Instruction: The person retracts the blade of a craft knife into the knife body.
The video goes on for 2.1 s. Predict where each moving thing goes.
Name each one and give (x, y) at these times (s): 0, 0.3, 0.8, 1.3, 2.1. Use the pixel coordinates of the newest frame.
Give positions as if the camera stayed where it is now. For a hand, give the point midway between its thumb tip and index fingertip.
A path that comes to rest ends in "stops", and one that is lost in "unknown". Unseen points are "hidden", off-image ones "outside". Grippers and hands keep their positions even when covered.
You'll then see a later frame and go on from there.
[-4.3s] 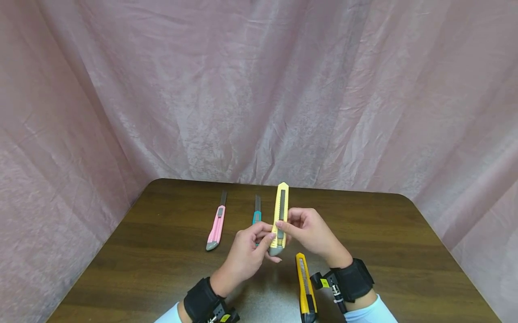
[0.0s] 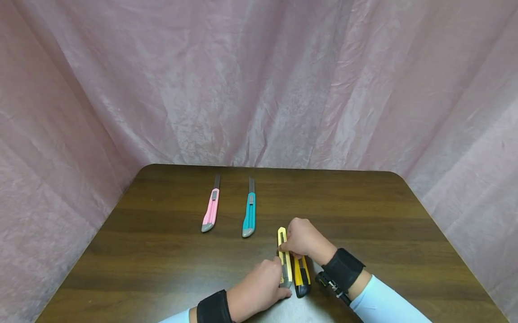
left hand: (283, 281) (284, 280) (284, 281) (284, 282) (246, 225)
right hand: (283, 249) (283, 247) (284, 246) (285, 244) (271, 204)

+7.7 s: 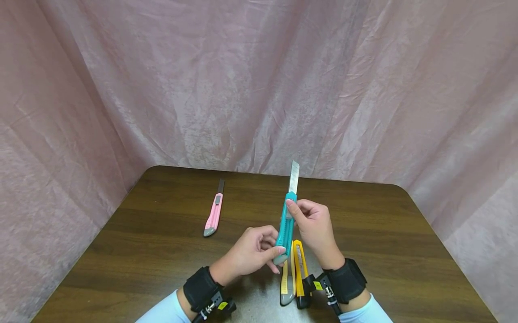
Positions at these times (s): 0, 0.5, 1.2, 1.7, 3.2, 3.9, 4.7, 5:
left hand: (281, 248) (281, 247) (280, 246) (280, 243) (278, 240) stops
right hand: (285, 207) (284, 210) (284, 212) (283, 213) (281, 213) (280, 215) stops

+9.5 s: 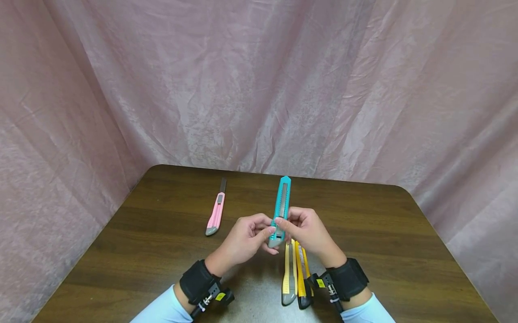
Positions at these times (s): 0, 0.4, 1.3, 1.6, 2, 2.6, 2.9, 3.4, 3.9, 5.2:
teal craft knife: (282, 211) (280, 210) (272, 250) (272, 256) (276, 263) (275, 266) stops
pink craft knife: (218, 208) (218, 208) (218, 208) (218, 208) (218, 208) (218, 208) (218, 208) (218, 208) (218, 208) (232, 201)
left hand: (274, 230) (274, 229) (270, 269) (271, 274) (276, 280) (275, 279) (274, 282) (275, 281) (268, 274) (230, 218)
right hand: (275, 223) (275, 224) (271, 255) (270, 258) (272, 262) (271, 263) (272, 263) (273, 262) (277, 251) (272, 229)

